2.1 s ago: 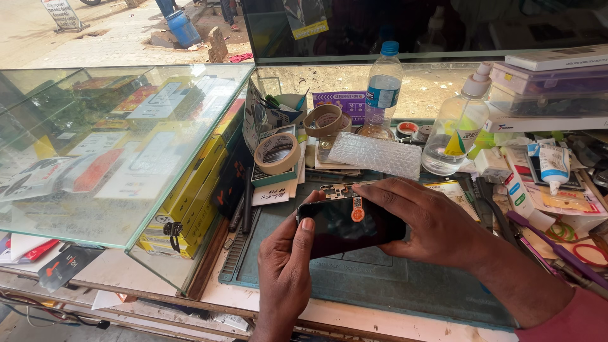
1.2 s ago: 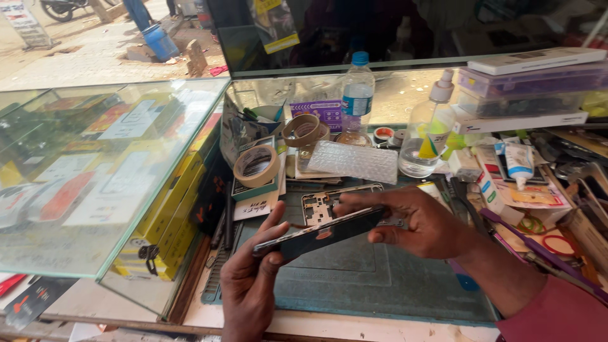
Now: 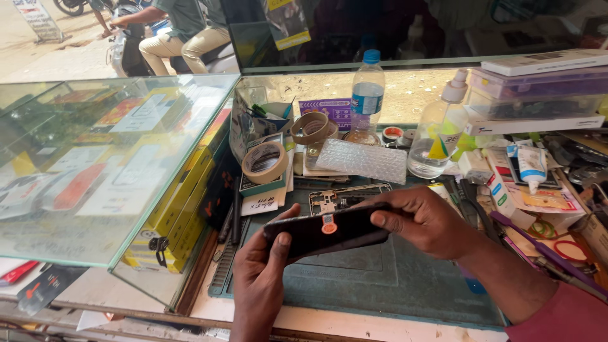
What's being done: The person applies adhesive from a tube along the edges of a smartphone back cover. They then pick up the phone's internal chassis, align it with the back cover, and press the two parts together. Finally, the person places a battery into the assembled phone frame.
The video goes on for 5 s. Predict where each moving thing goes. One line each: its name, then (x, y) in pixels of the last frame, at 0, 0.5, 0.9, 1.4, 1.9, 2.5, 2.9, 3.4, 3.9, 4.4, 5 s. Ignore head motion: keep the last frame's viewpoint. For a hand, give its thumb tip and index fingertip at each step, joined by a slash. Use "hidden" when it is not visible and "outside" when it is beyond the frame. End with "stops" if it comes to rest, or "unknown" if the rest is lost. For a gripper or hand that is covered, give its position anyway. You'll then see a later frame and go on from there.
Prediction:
smartphone chassis with black screen: (329, 231) (330, 228) (333, 227) (341, 209) (395, 134) (401, 127) (384, 147) (344, 220) (349, 217) (357, 218) (360, 225)
bubble wrap pouch: (362, 161) (362, 161) (362, 161) (362, 161) (362, 161) (375, 165) (365, 259) (351, 270) stops
left hand: (286, 233)/(292, 211) (287, 232)/(294, 211) (289, 242)/(280, 204) (284, 237)/(269, 204) (334, 208)/(326, 202) (352, 178)/(351, 181) (352, 289)/(348, 273) (308, 229)/(311, 208) (300, 221)/(305, 217) (300, 238)/(297, 200) (306, 239)/(304, 232)
right hand: (376, 218)/(358, 211) (380, 209)/(363, 208) (389, 224)/(368, 206) (393, 211)/(377, 194) (432, 149)/(428, 131) (440, 143)/(437, 126) (428, 157)/(418, 141) (391, 204)/(373, 199) (396, 192)/(378, 197) (399, 188)/(390, 205) (392, 193)/(382, 208)

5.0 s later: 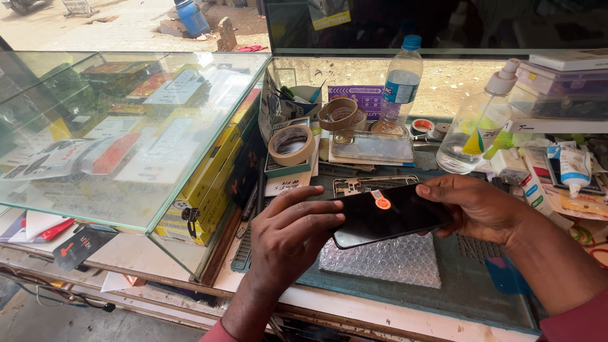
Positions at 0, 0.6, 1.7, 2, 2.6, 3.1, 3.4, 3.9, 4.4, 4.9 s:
smartphone chassis with black screen: (391, 215) (369, 208) (369, 221) (368, 220) (370, 217) (374, 246) stops
left hand: (338, 224)/(338, 217) (314, 218)/(311, 205) (306, 213)/(312, 205) (309, 214)/(309, 207) (327, 223)/(322, 220) (336, 222)/(329, 226) (337, 222)/(332, 224) (338, 263)/(314, 206) (342, 272)/(322, 214) (340, 271)/(328, 225)
right hand: (425, 186)/(412, 201) (415, 216)/(397, 181) (435, 227)/(396, 213) (435, 224)/(398, 210) (420, 223)/(410, 219) (400, 239)/(383, 224) (400, 234)/(378, 206) (403, 234)/(380, 205) (398, 241)/(376, 202) (387, 243)/(386, 231)

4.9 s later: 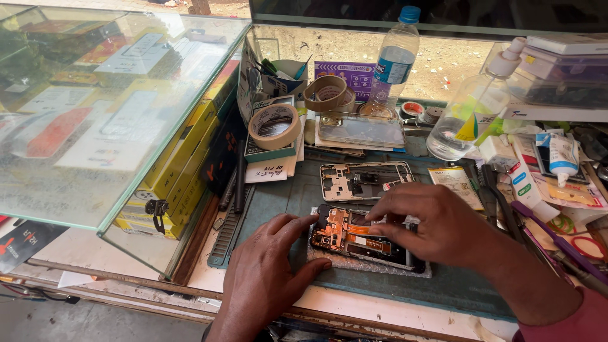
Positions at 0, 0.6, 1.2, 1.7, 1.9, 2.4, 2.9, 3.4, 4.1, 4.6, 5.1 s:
smartphone chassis with black screen: (367, 238) (352, 235) (348, 235) (349, 235) (350, 234) (351, 236) (368, 237) (366, 237) (364, 236) stops
left hand: (326, 264)/(313, 214) (321, 265)/(309, 220) (319, 267)/(309, 222) (320, 267)/(309, 223) (320, 266)/(309, 223) (322, 265)/(310, 225) (347, 285)/(338, 237) (347, 284)/(335, 235) stops
right hand: (377, 234)/(375, 221) (353, 248)/(345, 231) (358, 249)/(344, 235) (359, 249)/(345, 237) (359, 252)/(347, 239) (363, 248)/(347, 236) (398, 241)/(384, 235) (389, 253)/(369, 246) (396, 252)/(376, 245) (394, 264)/(366, 246) (383, 261)/(349, 243)

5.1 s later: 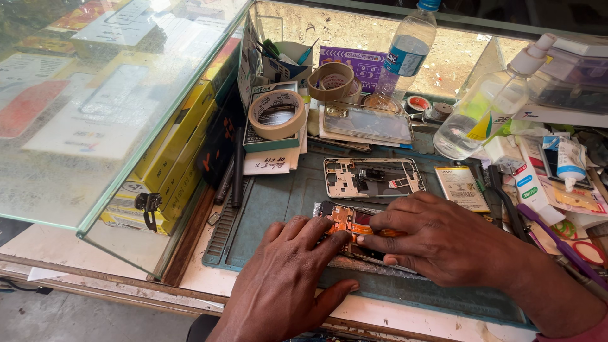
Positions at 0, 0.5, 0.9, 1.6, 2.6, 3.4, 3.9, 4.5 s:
right hand: (394, 263)/(360, 243) (385, 260)/(355, 239) (383, 258)/(353, 237) (382, 256)/(358, 239) (376, 251)/(351, 238) (387, 254)/(370, 246) (388, 250)/(362, 246) (386, 249)/(360, 245)

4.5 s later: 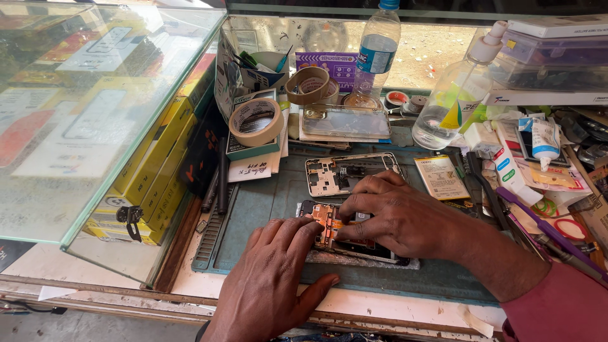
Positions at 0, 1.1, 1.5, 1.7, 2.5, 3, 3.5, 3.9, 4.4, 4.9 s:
left hand: (333, 277)/(315, 226) (322, 250)/(316, 220) (323, 218)/(318, 222) (322, 209)/(317, 216) (325, 218)/(327, 203) (331, 217)/(335, 204) (329, 225)/(332, 208) (326, 224)/(332, 198) (328, 229)/(330, 205) (327, 228)/(328, 203)

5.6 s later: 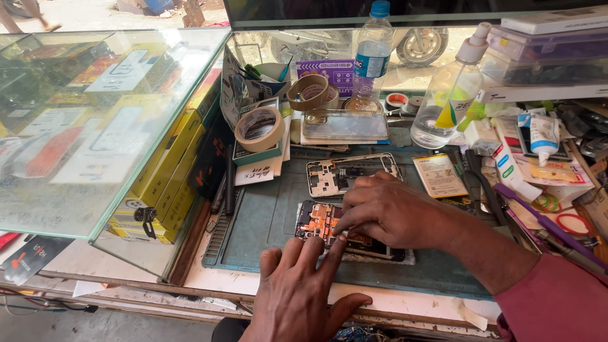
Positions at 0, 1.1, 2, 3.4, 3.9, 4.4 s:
white and yellow phone battery: (440, 177) (435, 173) (429, 163) (369, 224) (367, 224) (388, 215)
left hand: (365, 304)/(336, 237) (382, 320)/(331, 233) (359, 327)/(335, 232) (352, 325)/(331, 231) (357, 327)/(321, 220) (355, 328)/(325, 224)
right hand: (354, 236)/(340, 230) (427, 176)/(453, 163) (434, 178)/(448, 152) (382, 253)/(372, 209) (384, 253)/(369, 212) (405, 248)/(389, 201)

